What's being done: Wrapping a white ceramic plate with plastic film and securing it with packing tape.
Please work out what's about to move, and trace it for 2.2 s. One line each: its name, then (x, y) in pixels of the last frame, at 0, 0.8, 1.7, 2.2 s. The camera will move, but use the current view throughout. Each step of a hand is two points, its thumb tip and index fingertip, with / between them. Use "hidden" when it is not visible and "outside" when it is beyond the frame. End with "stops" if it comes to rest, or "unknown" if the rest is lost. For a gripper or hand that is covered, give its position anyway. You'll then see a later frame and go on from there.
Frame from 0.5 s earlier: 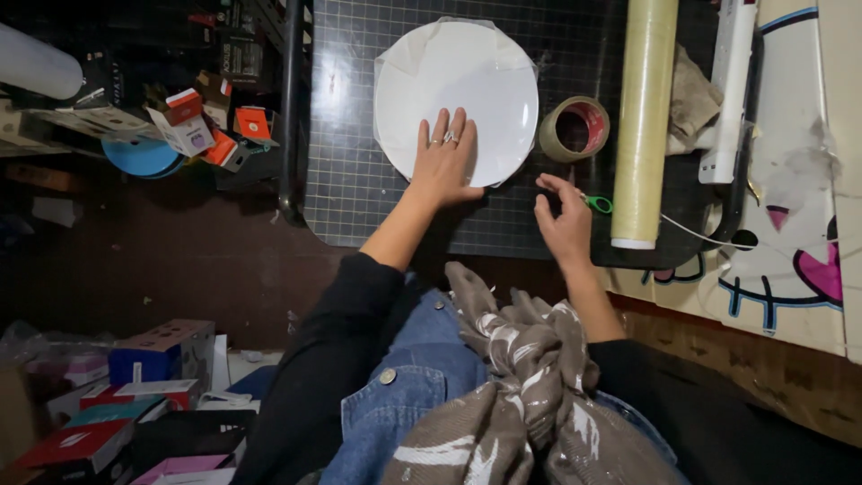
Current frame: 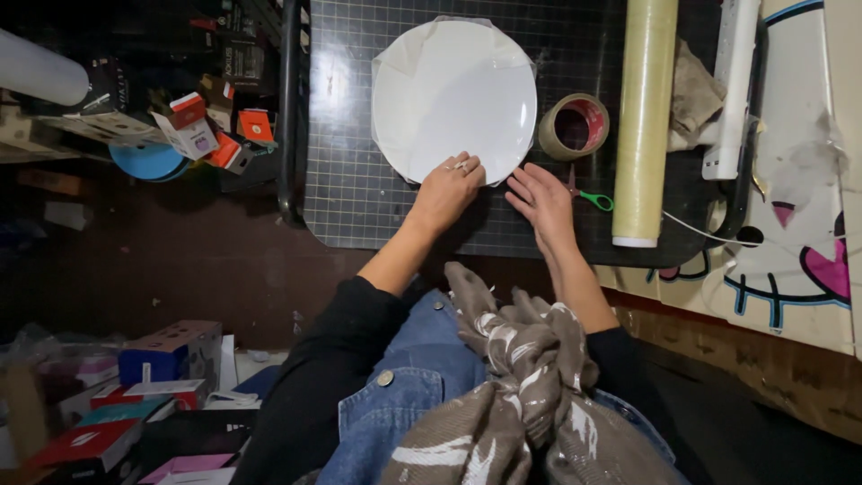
left hand: (476, 182)/(479, 173) (476, 176)/(481, 178) (472, 201)/(482, 181) (495, 203)/(488, 153)
right hand: (529, 181)/(529, 167) (526, 160)/(533, 145) (572, 168)/(587, 136) (563, 171)/(576, 157)

